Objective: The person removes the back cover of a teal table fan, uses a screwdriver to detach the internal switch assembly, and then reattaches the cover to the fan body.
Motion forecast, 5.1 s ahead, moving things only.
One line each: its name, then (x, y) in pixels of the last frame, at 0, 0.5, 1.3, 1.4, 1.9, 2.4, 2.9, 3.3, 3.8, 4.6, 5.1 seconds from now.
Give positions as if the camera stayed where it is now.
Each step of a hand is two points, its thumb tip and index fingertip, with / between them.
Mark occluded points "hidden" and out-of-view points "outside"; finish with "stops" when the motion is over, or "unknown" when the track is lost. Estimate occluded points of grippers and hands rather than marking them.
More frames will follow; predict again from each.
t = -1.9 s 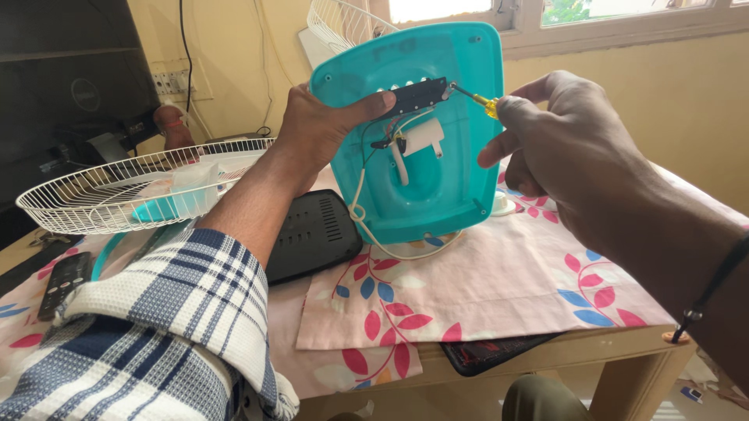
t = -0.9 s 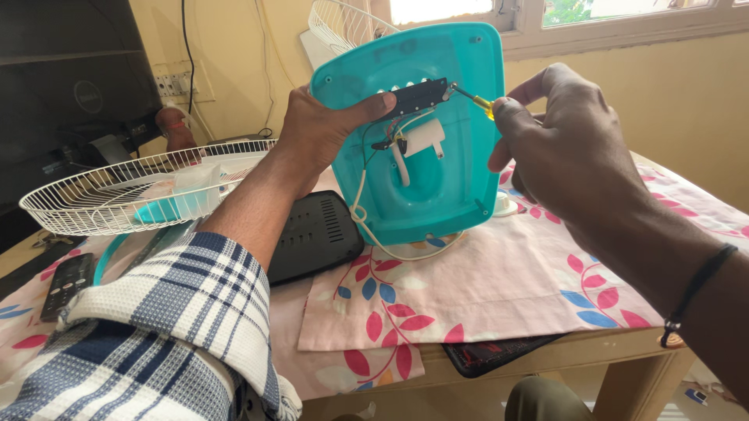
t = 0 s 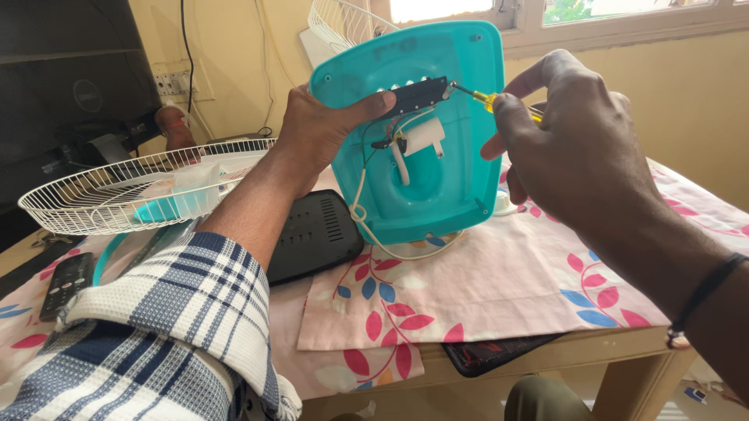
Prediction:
yellow-handled screwdriver: (493, 102) (504, 100) (506, 101) (512, 101) (498, 107) (498, 108) (507, 106) (499, 107) (503, 111) (504, 99) (502, 100)
right hand: (505, 108)/(516, 101) (501, 105)/(497, 94) (495, 110)/(506, 93) (498, 96)/(500, 89) (500, 115)/(499, 88) (512, 114)/(491, 101) (520, 121)/(509, 96) (512, 110)/(505, 90) (526, 99)/(507, 120) (506, 108)/(502, 80) (504, 113)/(491, 83)

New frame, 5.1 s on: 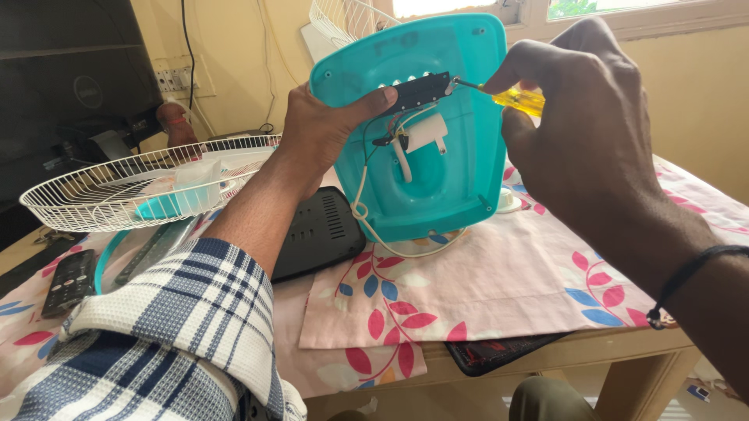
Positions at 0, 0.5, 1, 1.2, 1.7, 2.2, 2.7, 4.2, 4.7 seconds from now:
yellow-handled screwdriver: (506, 97) (540, 126) (557, 184) (545, 199) (532, 207) stops
left hand: (392, 100)/(382, 90) (389, 98)/(381, 87) (385, 98)/(375, 81) (385, 99)/(377, 82) (386, 98)/(374, 81) (388, 98)/(375, 81) stops
right hand: (508, 111)/(494, 80) (542, 131)/(551, 113) (557, 195)/(569, 183) (550, 208)/(555, 195) (452, 63)/(459, 99) (453, 72)/(460, 92) (454, 78)/(459, 75) (461, 72)/(460, 72) (545, 136)/(546, 142)

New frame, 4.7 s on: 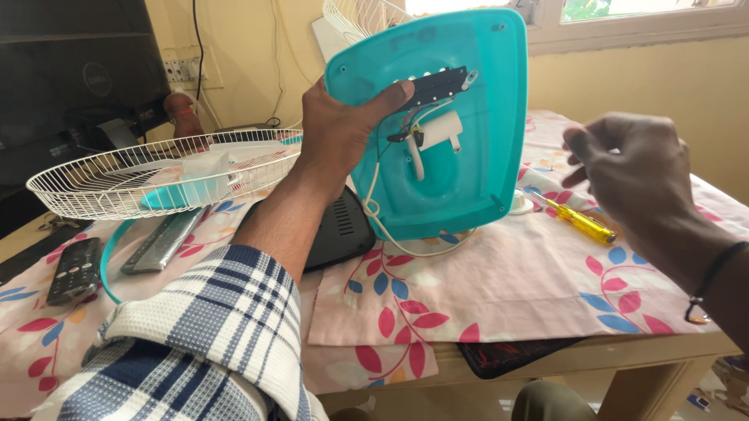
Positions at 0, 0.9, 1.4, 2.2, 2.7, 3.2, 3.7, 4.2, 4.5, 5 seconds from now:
yellow-handled screwdriver: (571, 216) (571, 216) (583, 210) hidden hidden (549, 180) (554, 181) (519, 185) (506, 185) (477, 188)
left hand: (408, 88)/(400, 71) (407, 91)/(396, 76) (406, 89)/(393, 72) (411, 102)/(389, 69) (407, 91)/(396, 69) (407, 90)/(396, 71) (406, 91)/(397, 71) (407, 90)/(399, 71) (401, 94)/(395, 78) (396, 97)/(393, 86)
right hand: (565, 137)/(565, 144) (553, 203)/(550, 192) (589, 231)/(597, 226) (563, 195)/(543, 176) (544, 192)/(517, 173) (534, 191)/(514, 173) (521, 197)/(511, 169) (483, 195)/(486, 172) (472, 182)/(483, 157) (479, 174)/(467, 196)

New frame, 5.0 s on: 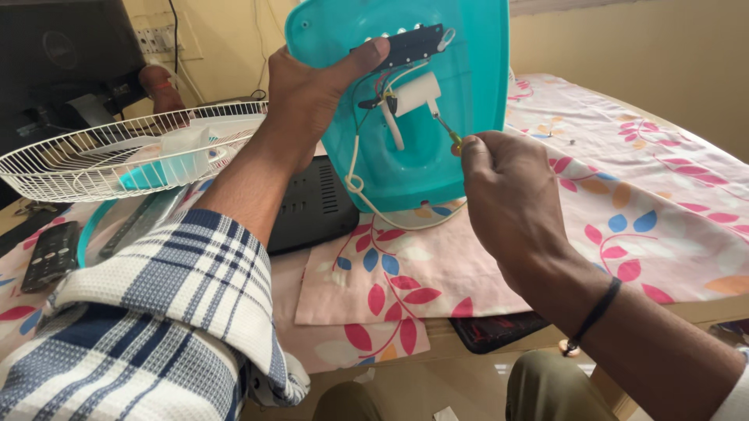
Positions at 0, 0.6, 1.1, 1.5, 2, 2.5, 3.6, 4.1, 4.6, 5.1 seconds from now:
yellow-handled screwdriver: (456, 144) (463, 147) (464, 160) (454, 139) (468, 140) (468, 163) (460, 133) (460, 133) (461, 140) (471, 132)
right hand: (471, 140)/(459, 164) (467, 149)/(463, 145) (476, 150)/(449, 161) (470, 134)/(447, 157) (456, 150)/(468, 149) (473, 148)/(442, 160) (464, 146)/(465, 155) (466, 145)/(467, 145) (469, 141)/(448, 150) (467, 134)/(463, 139)

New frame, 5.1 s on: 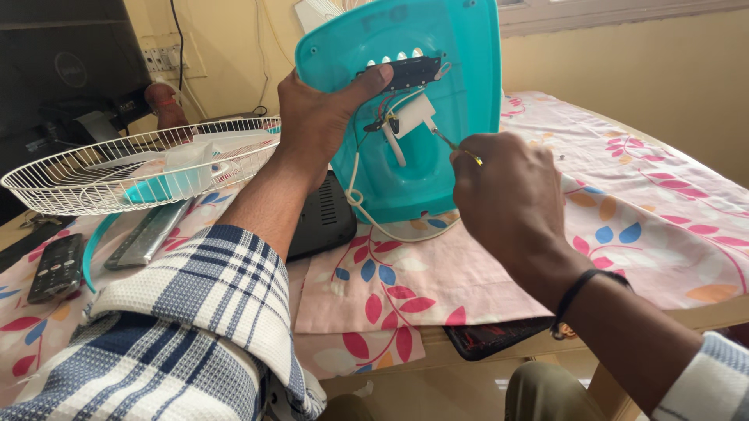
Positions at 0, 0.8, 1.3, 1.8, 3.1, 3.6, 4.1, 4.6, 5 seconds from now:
yellow-handled screwdriver: (461, 150) (461, 180) (454, 159) (461, 163) (452, 161) (452, 156) (447, 142) (464, 178) (462, 156)
right hand: (457, 152)/(454, 156) (470, 169)/(441, 173) (463, 165)/(442, 173) (457, 175)/(457, 149) (459, 173)/(444, 157) (461, 167)/(440, 164) (461, 172)/(456, 143) (471, 172)/(449, 184) (474, 161)/(456, 156)

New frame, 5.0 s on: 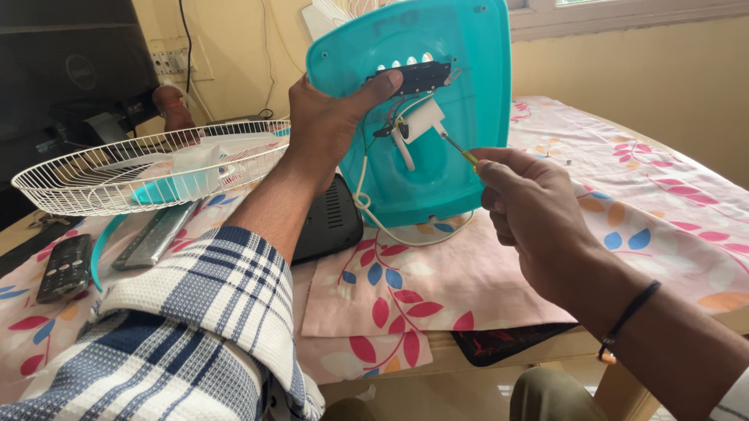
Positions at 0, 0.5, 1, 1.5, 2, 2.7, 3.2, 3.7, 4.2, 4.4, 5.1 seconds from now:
yellow-handled screwdriver: (472, 159) (455, 145) (487, 167) (475, 167) (466, 148) (482, 181) (473, 157) (484, 165) (475, 176) (474, 168) (486, 164)
right hand: (484, 164)/(465, 159) (467, 171)/(463, 153) (491, 159)/(474, 153) (486, 165)/(467, 175) (476, 167)/(472, 157) (486, 166)/(461, 177) (487, 165)/(473, 168) (480, 173)/(475, 146) (490, 175)/(476, 179) (476, 167)/(463, 172) (494, 162)/(475, 157)

